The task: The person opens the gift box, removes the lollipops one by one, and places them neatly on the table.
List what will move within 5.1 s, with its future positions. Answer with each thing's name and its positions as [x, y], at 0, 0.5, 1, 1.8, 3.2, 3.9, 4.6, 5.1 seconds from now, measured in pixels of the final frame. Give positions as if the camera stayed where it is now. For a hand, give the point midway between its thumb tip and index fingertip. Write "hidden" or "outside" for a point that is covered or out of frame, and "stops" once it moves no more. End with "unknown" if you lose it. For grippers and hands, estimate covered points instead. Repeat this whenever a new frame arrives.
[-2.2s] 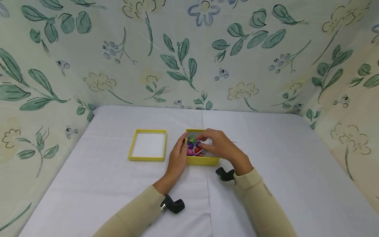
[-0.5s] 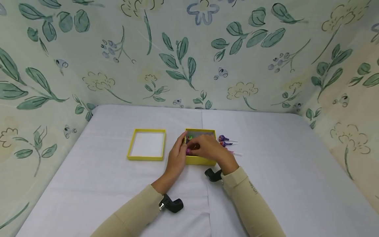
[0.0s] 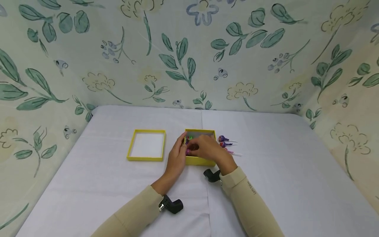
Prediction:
pink lollipop: [188, 152] [189, 151] [189, 144] [198, 136] [228, 150] [225, 157] stops
right hand: [190, 152] [190, 151] [191, 146] [200, 136] [230, 152] [227, 158] stops

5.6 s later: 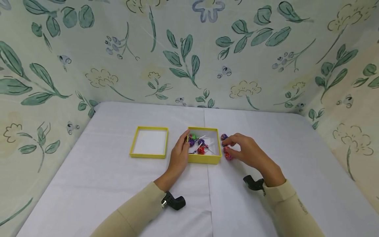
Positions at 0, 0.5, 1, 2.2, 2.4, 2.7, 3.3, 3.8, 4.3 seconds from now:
right hand: [227, 149] [217, 141] [204, 137] [198, 139] [195, 139] [194, 140] [193, 142] [194, 141] [194, 138]

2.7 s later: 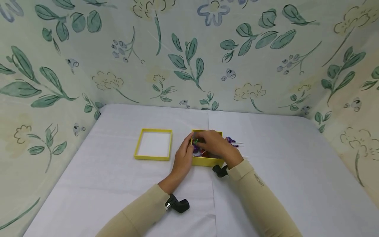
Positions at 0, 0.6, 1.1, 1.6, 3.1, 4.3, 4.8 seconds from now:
green lollipop: [196, 141] [197, 141] [198, 140] [197, 139] [232, 151] [238, 165] [237, 166]
right hand: [198, 142] [197, 145] [198, 144] [198, 141] [233, 155] [239, 168] [240, 170]

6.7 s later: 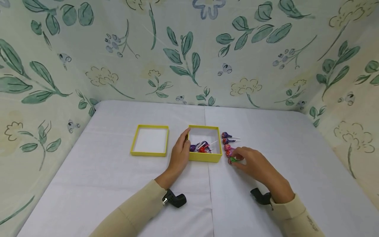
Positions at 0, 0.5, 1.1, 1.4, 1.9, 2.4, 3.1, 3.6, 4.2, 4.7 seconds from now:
right hand: [235, 163] [231, 155] [210, 145] [201, 144] [193, 147] stops

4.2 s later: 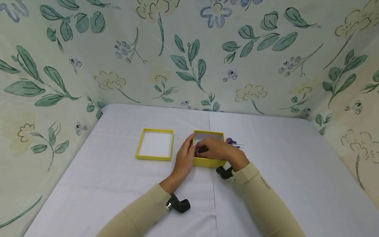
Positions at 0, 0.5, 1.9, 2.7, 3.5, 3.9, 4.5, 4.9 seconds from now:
purple lollipop: [197, 152] [198, 152] [239, 136] [244, 142] stops
right hand: [198, 154] [198, 152] [242, 137] [247, 143] [247, 144] [246, 141] [230, 140] [220, 146]

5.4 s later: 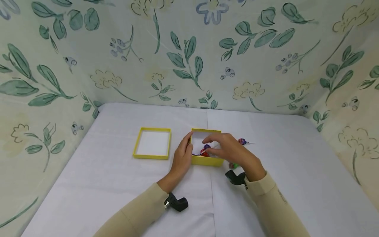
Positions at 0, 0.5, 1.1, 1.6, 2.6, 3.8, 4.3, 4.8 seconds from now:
purple lollipop: hidden hidden [195, 153] [196, 151] [217, 140] [242, 147] stops
right hand: [207, 149] [197, 152] [196, 156] [197, 155] [220, 141] [246, 149] stops

